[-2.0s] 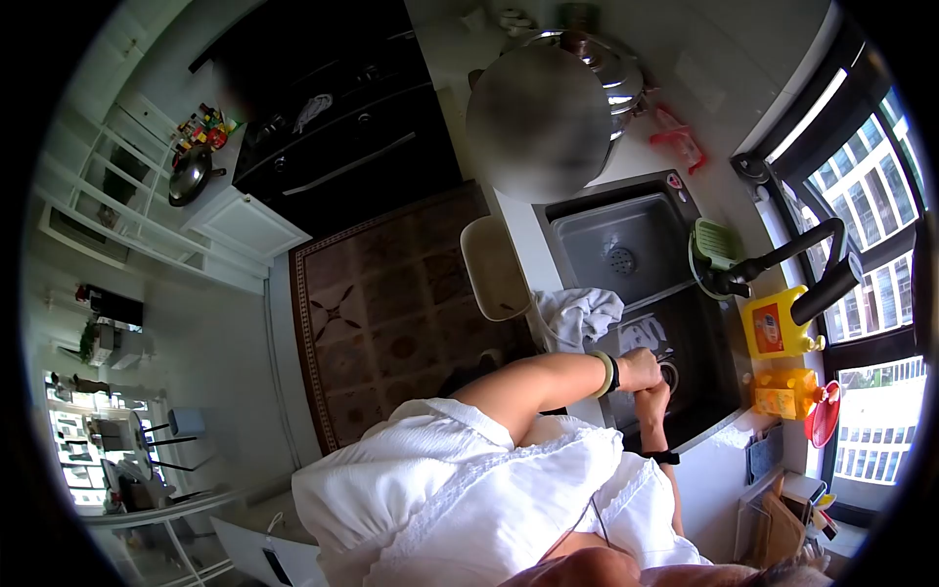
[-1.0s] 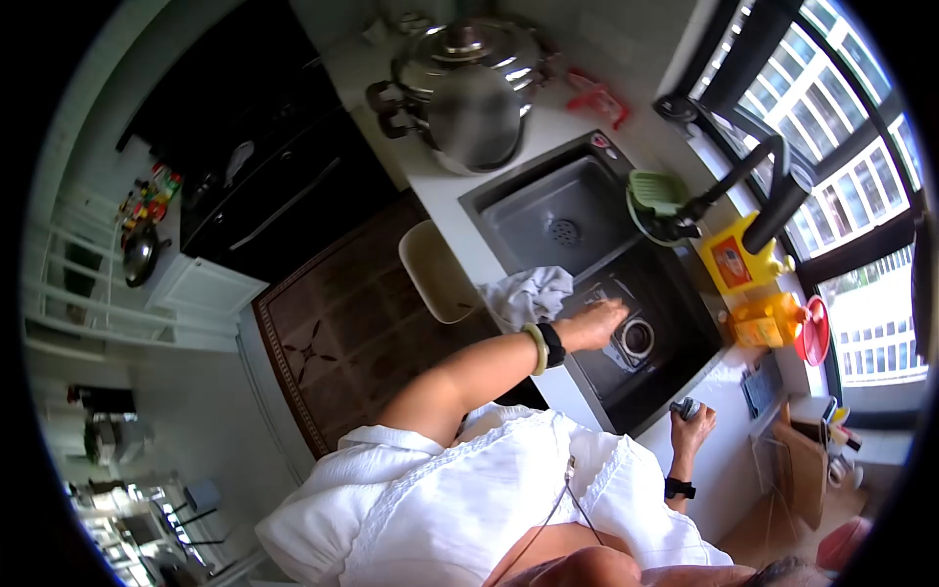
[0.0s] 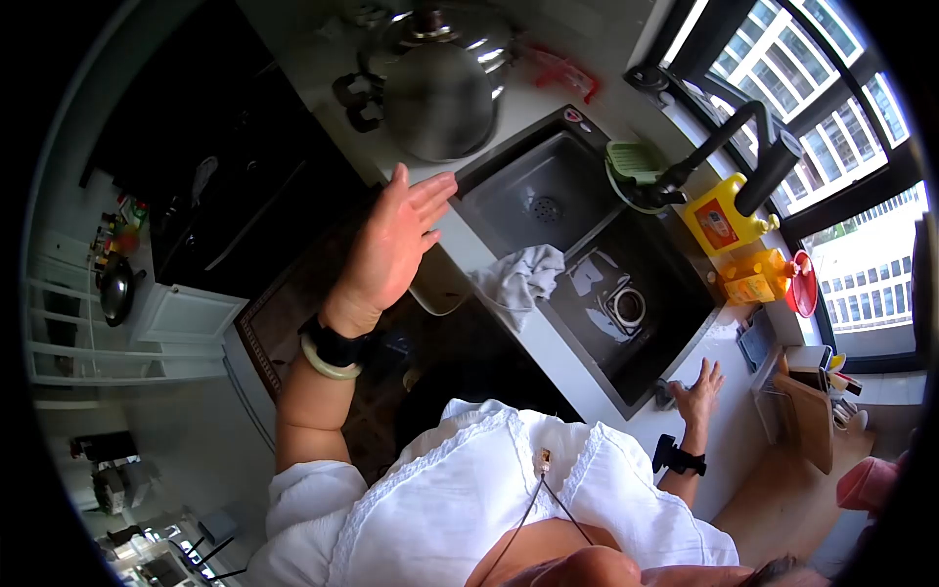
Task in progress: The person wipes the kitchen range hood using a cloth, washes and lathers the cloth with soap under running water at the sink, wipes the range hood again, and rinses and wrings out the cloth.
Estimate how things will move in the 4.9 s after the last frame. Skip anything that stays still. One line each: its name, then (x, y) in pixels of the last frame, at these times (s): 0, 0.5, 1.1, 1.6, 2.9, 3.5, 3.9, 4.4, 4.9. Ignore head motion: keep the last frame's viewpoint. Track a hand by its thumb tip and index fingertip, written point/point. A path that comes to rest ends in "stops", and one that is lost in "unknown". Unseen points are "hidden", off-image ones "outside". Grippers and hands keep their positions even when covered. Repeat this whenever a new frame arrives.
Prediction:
large grey cleaning cloth: (202, 176) (202, 176) (202, 176) (202, 176) (202, 176) (202, 176) (202, 176) (205, 166) (119, 162)
right hand: (670, 389)/(704, 360) (455, 319)/(469, 276) (264, 235)/(261, 206) (208, 184)/(203, 168) unknown

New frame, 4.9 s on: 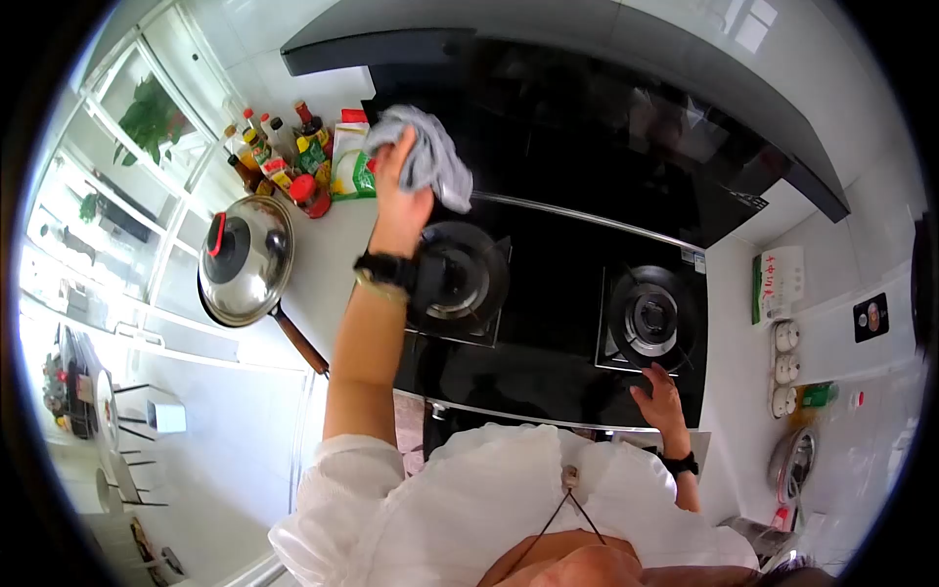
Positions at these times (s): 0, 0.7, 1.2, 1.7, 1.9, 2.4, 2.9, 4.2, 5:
large grey cleaning cloth: (425, 151) (393, 108) (378, 88) (485, 78) (444, 93) (457, 78) hidden (497, 181) (621, 143)
left hand: (408, 132)/(410, 124) (471, 38)/(467, 26) (421, 41)/(419, 45) (499, 57)/(496, 50) (401, 70)/(400, 71) (508, 67)/(503, 55) (619, 142)/(624, 122) (453, 154)/(491, 146) (663, 110)/(651, 94)
right hand: (635, 392)/(646, 372) (591, 463)/(609, 449) (582, 448)/(599, 431) (586, 457)/(599, 444) (586, 454)/(599, 442) (591, 449)/(599, 437) (666, 434)/(667, 426) (634, 408)/(638, 398) (710, 425)/(709, 417)

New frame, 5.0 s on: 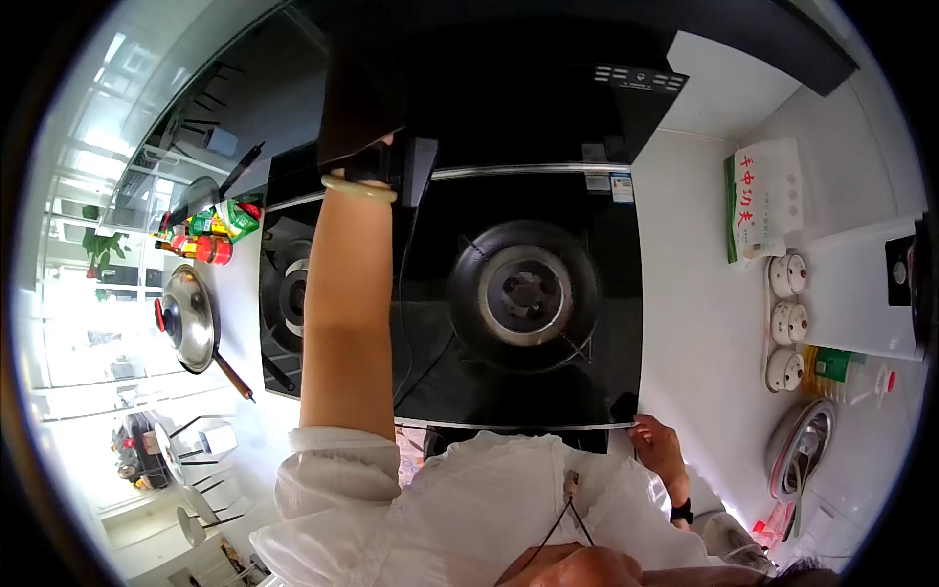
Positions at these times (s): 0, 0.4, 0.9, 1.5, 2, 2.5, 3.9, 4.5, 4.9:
large grey cleaning cloth: (317, 123) (408, 58) (453, 43) (586, 26) (457, 33) (605, 27) (195, 158) (294, 96) (464, 42)
left hand: (358, 35)/(351, 22) (492, 27)/(471, 37) outside (619, 36)/(606, 33) (533, 3)/(502, 15) (631, 40)/(614, 43) (194, 144)/(191, 136) (225, 134)/(225, 127) (451, 44)/(442, 52)
right hand: (636, 431)/(637, 419) (646, 427)/(646, 415) (658, 442)/(660, 429) (628, 447)/(634, 433) (635, 442)/(640, 428) (627, 448)/(633, 432) (436, 441)/(447, 426) (509, 444)/(518, 430) (592, 459)/(601, 444)

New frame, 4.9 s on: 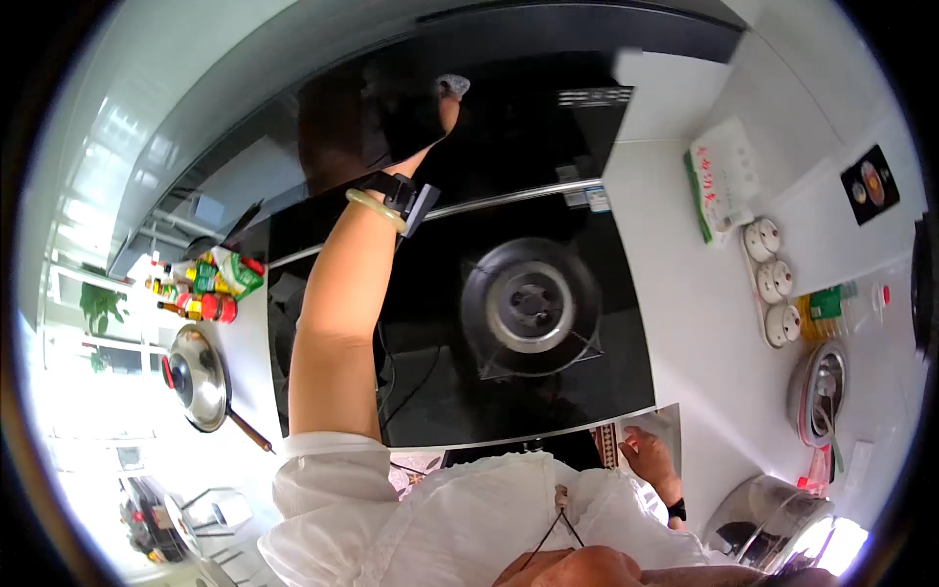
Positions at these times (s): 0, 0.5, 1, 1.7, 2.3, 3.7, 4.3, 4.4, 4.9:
large grey cleaning cloth: (453, 87) (620, 64) (471, 148) (227, 252) (366, 179) outside outside outside outside
left hand: (445, 88)/(435, 97) (641, 82)/(635, 86) (378, 125)/(399, 109) (209, 227)/(209, 217) (365, 133)/(359, 128) outside outside outside outside
right hand: (623, 446)/(628, 430) (649, 460)/(652, 447) (615, 442)/(618, 428) (536, 471)/(539, 463) (608, 476)/(614, 464) outside outside outside outside

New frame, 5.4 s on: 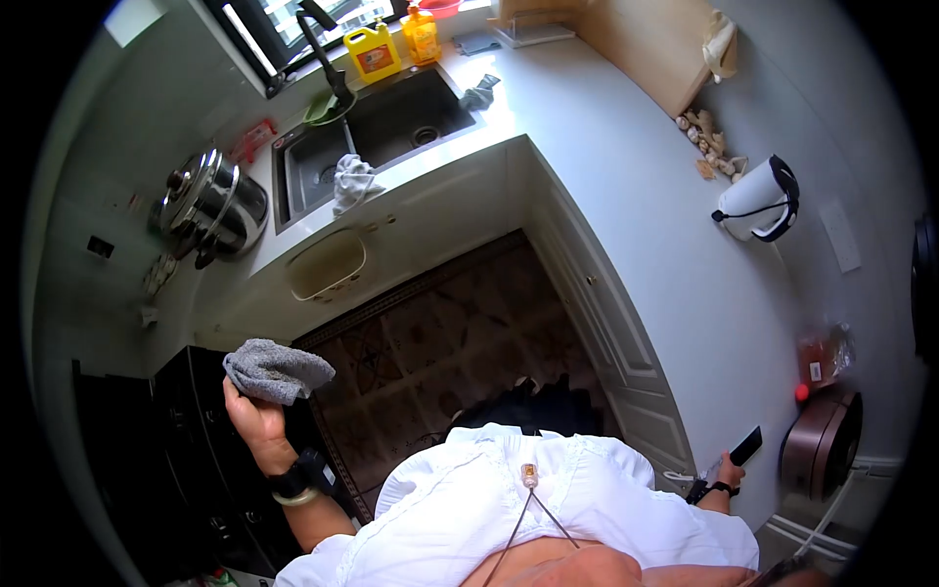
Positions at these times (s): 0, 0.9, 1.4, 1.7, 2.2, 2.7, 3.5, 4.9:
large grey cleaning cloth: (274, 371) (294, 362) (321, 336) (327, 341) (332, 337) (334, 335) (301, 348) (169, 417)
left hand: (230, 367)/(243, 349) (258, 353)/(268, 341) (287, 321)/(301, 311) (292, 321)/(306, 314) (298, 319)/(312, 310) (302, 316)/(316, 307) (270, 338)/(280, 324) (175, 414)/(172, 407)
right hand: (725, 456)/(741, 471) (679, 489)/(679, 494) (660, 506)/(660, 509) (653, 511)/(653, 514) (643, 518)/(644, 521) (640, 520)/(640, 522) (639, 489)/(640, 489) (155, 407)/(166, 414)

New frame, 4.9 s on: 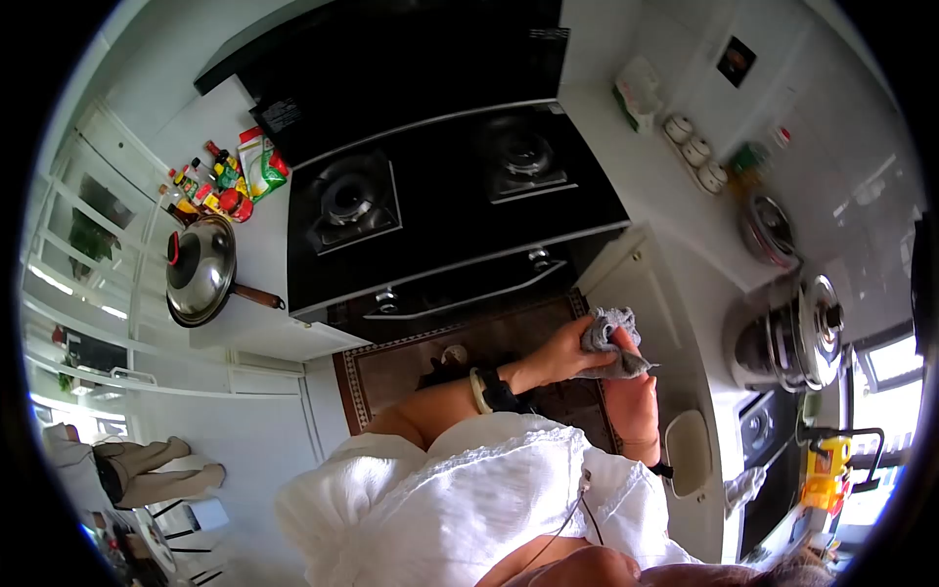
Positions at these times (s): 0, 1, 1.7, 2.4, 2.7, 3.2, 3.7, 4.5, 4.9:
large grey cleaning cloth: (613, 343) (292, 116) (281, 123) (550, 216) (626, 348) (712, 450) (760, 506) (789, 555) (803, 534)
left hand: (615, 355)/(619, 326) (312, 97)/(298, 107) (288, 123)/(284, 119) (521, 221)/(550, 195) (606, 345)/(635, 328) (702, 448)/(724, 436) (759, 500)/(768, 496) (790, 554)/(798, 544) (804, 531)/(810, 523)
right hand: (658, 373)/(617, 332) (581, 341)/(581, 342) (563, 341)/(560, 343) (597, 463)/(593, 457) (579, 556)/(578, 551) (631, 564)/(633, 559) outside unknown

